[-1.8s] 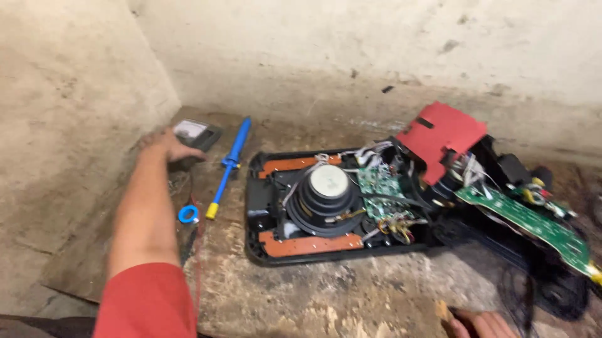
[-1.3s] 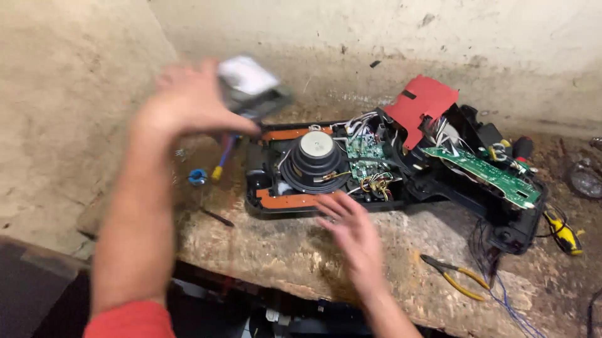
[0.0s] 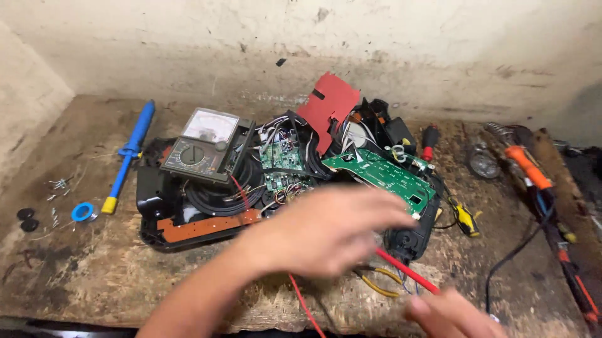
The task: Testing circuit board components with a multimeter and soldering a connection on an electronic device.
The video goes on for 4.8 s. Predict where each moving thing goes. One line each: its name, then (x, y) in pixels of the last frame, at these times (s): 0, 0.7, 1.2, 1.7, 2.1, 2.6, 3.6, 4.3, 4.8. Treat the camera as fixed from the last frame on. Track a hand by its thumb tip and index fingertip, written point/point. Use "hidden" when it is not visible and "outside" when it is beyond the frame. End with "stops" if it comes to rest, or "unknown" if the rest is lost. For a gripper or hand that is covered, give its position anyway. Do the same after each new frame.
red test probe: (406, 269) (280, 130) (291, 153) (295, 161) (297, 163) (300, 165) (299, 164) (299, 164) (278, 158)
black test probe: hidden (383, 185) (342, 141) (347, 158) (350, 168) (350, 171) (349, 170) (347, 169) (353, 190)
large green circuit board: (388, 177) (388, 177) (388, 177) (388, 177) (384, 173) (382, 174) (371, 165) (367, 166) (358, 164)
left hand: (361, 237)/(399, 209) (267, 132)/(295, 120) (307, 149)/(308, 148) (313, 157)/(311, 158) (315, 159)/(312, 160) (316, 160)/(313, 162) (310, 160)/(309, 158) (313, 161)/(312, 162) (290, 150)/(300, 149)
right hand: (407, 303)/(396, 318) (416, 175)/(391, 172) (351, 150)/(351, 131) (345, 158)/(349, 152) (343, 158)/(345, 162) (342, 161)/(342, 165) (340, 163)/(340, 164) (338, 163)/(337, 166) (349, 181)/(341, 174)

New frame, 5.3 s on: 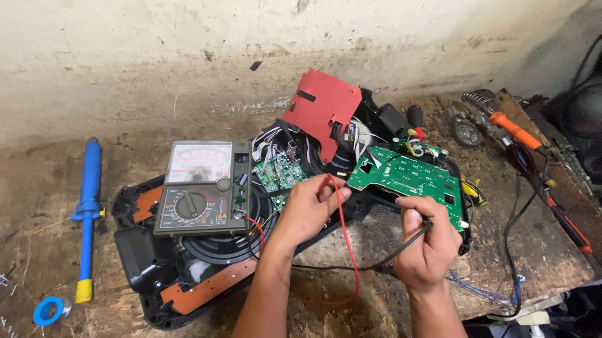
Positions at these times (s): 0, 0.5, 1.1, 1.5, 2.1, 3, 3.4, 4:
red test probe: (332, 180) (336, 186) (337, 197) (341, 199) (341, 203) (331, 193) (325, 184) (332, 186)
black test probe: (420, 220) (410, 207) (418, 232) (429, 240) (408, 195) (397, 186) (394, 185) (392, 186)
left hand: (346, 192)/(345, 192) (352, 194)/(345, 199) (361, 196)/(347, 191) (362, 196)/(348, 192) (352, 195)/(347, 201) (355, 184)/(355, 171) (349, 181)/(352, 174) (351, 183)/(354, 179)
right hand: (415, 210)/(403, 201) (403, 200)/(392, 192) (393, 208)/(402, 233) (418, 222)/(397, 220) (421, 212)/(402, 181) (382, 180)/(378, 183) (380, 180)/(375, 183) (376, 181)/(371, 183)

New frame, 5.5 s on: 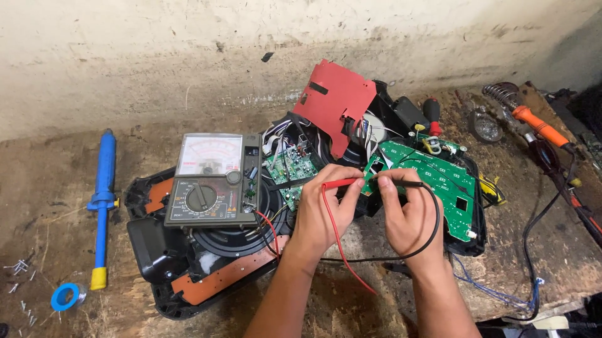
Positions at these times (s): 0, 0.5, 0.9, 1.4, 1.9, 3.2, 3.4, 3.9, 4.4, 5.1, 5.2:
red test probe: (342, 182) (344, 183) (343, 182) (343, 183) (343, 183) (340, 184) (341, 184) (344, 184) (328, 179) (350, 181) (347, 180)
black test probe: (403, 183) (401, 183) (402, 182) (403, 180) (403, 180) (397, 188) (397, 188) (396, 189) (409, 199) (372, 194) (372, 195)
left hand: (360, 180)/(363, 177) (360, 181)/(363, 178) (360, 181)/(363, 178) (360, 182)/(364, 178) (360, 182)/(364, 177) (355, 188)/(359, 182) (356, 189)/(360, 182) (360, 190)/(365, 185) (345, 176)/(350, 182) (365, 186)/(370, 181) (366, 187)/(369, 181)
right hand: (387, 179)/(380, 181) (383, 179)/(379, 181) (386, 180)/(380, 182) (389, 176)/(383, 181) (388, 176)/(383, 182) (381, 185)/(377, 187) (381, 185)/(377, 188) (380, 186)/(378, 188) (403, 193)/(385, 188) (385, 191)/(376, 183) (384, 191)/(376, 183)

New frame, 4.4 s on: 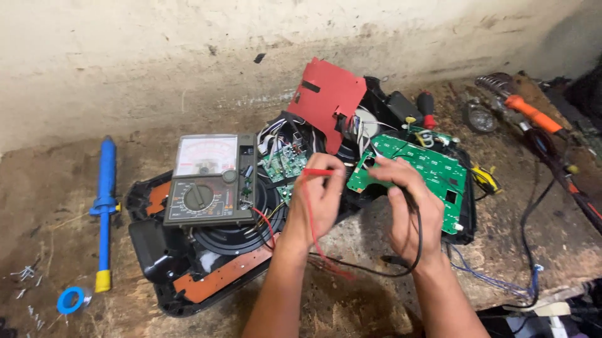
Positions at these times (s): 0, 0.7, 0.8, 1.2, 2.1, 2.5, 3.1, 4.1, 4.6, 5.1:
red test probe: (321, 173) (344, 174) (341, 174) (343, 170) (307, 166) (325, 175) stops
black test probe: (399, 188) (364, 186) (364, 186) (369, 187) (400, 177) (395, 185) stops
left hand: (337, 169)/(342, 174) (358, 179)/(363, 174) (360, 180)/(363, 174) (362, 181)/(359, 176) (332, 161)/(348, 157) (348, 175)/(346, 173) stops
right hand: (392, 182)/(375, 179) (377, 182)/(368, 174) (376, 182)/(368, 174) (376, 185)/(369, 175) (394, 165)/(377, 157) (376, 178)/(372, 176) (371, 179)/(367, 182) stops

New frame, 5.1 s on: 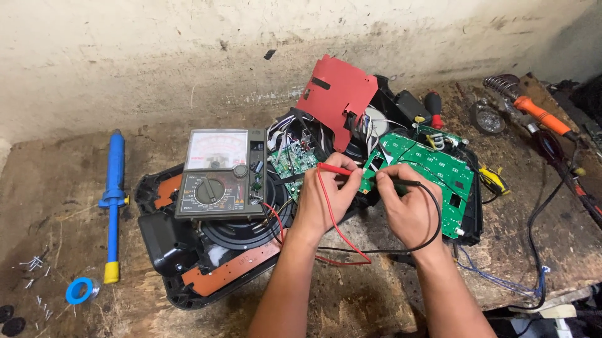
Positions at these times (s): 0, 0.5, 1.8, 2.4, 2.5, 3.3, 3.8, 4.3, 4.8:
red test probe: (336, 169) (337, 168) (365, 177) (373, 192) (377, 194) (382, 200) (383, 199) (382, 197) (380, 192)
black test probe: (403, 182) (402, 185) (396, 173) (397, 175) (409, 175) (426, 192) (416, 192) (414, 214) (413, 207)
large green circuit board: (423, 169) (427, 170) (455, 168) (450, 172) (458, 172) (453, 178) (442, 177) (456, 191) (467, 194)
left hand: (359, 172)/(355, 173) (359, 173)/(354, 172) (376, 166)/(371, 166) (372, 173)/(370, 175) (375, 171)/(373, 175) (381, 170)/(379, 172) (385, 173)/(376, 174) (384, 179)/(372, 181) (376, 179)/(368, 183)
right hand: (383, 176)/(378, 178) (379, 179)/(374, 178) (404, 160)/(391, 147) (389, 183)/(385, 166) (395, 189)/(394, 172) (416, 189)/(414, 186) (396, 181)/(411, 181) (408, 193)/(409, 188) (412, 196)/(410, 190)

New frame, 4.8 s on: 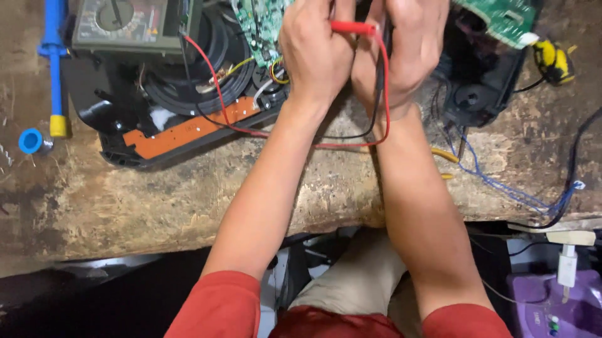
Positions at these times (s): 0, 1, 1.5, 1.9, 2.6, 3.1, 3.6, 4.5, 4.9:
red test probe: (353, 27) (337, 33) (243, 12) (285, 5) outside stops
black test probe: (385, 33) outside (388, 1) (386, 9) (388, 11) (386, 10) stops
large green circuit board: (489, 13) outside outside outside outside stops
left hand: outside/(338, 13) outside/(343, 2) outside outside outside stops
right hand: (386, 9)/outside outside outside (358, 3)/outside (356, 12)/(351, 7) (354, 12)/(351, 5) (355, 15)/(352, 8) (351, 9)/(348, 3) (350, 11)/(347, 5)

